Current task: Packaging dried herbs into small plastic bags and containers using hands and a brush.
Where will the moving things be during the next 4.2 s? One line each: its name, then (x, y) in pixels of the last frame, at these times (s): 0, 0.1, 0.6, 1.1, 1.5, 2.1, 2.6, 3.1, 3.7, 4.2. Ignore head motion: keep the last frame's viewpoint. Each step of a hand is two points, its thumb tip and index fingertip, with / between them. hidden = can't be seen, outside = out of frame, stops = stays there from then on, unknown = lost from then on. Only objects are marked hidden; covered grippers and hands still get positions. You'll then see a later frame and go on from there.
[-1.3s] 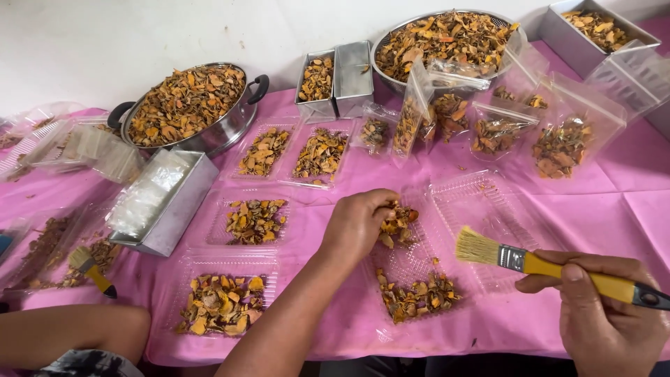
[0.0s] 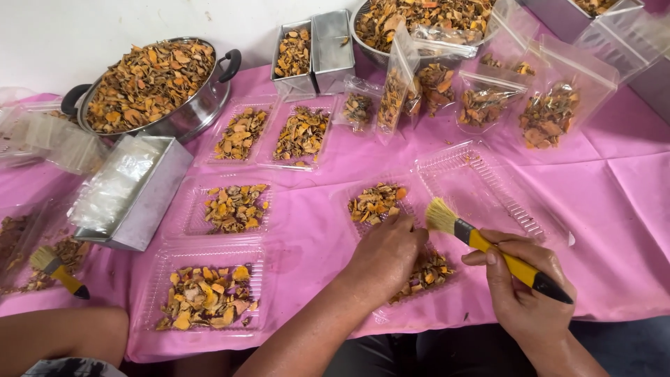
yellow-handled paintbrush: (497, 251) (493, 250) (480, 244) (478, 246) (479, 245) (482, 245) (528, 268) (501, 273) (525, 262) (521, 239)
dried orange herb slice: hidden hidden hidden hidden hidden hidden (409, 247) (406, 251) (402, 232) (421, 239)
left hand: (410, 253)/(418, 245) (412, 253)/(417, 251) (435, 275)/(454, 273) (430, 286)/(439, 289) (423, 289)/(420, 289) (428, 285)/(414, 285) (407, 249)/(416, 241) (408, 245)/(415, 243) (400, 232)/(402, 224) (416, 232)/(416, 228)
right hand: (491, 257)/(499, 250) (488, 257)/(496, 249) (476, 254)/(482, 245) (474, 254)/(481, 245) (474, 254)/(480, 244) (477, 254)/(485, 245) (543, 273)/(532, 256) (517, 275)/(505, 263) (535, 264)/(530, 256) (539, 234)/(522, 232)

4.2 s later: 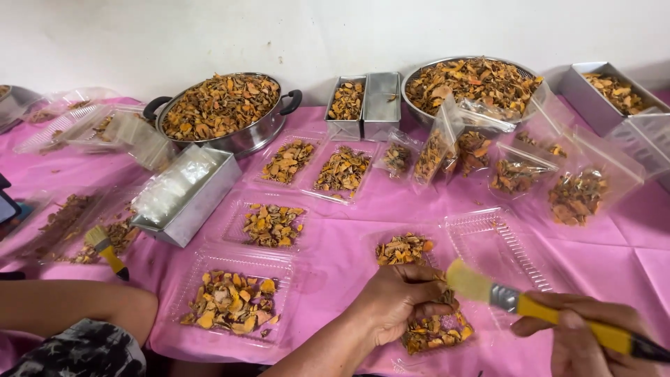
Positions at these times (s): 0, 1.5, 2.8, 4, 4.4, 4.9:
yellow-handled paintbrush: (550, 313) (556, 330) (486, 323) (505, 336) (481, 331) (451, 332)
dried orange herb slice: (447, 294) (402, 247) hidden hidden hidden hidden
left hand: (442, 286)/(442, 283) (393, 251)/(398, 259) (400, 306)/(409, 300) (387, 317)/(387, 316) (404, 339)/(409, 322) (423, 364)/(427, 358)
right hand: (568, 312)/(550, 307) (576, 323)/(552, 311) (478, 334)/(473, 320) (501, 356)/(492, 337) (480, 350)/(468, 333) (459, 356)/(434, 319)

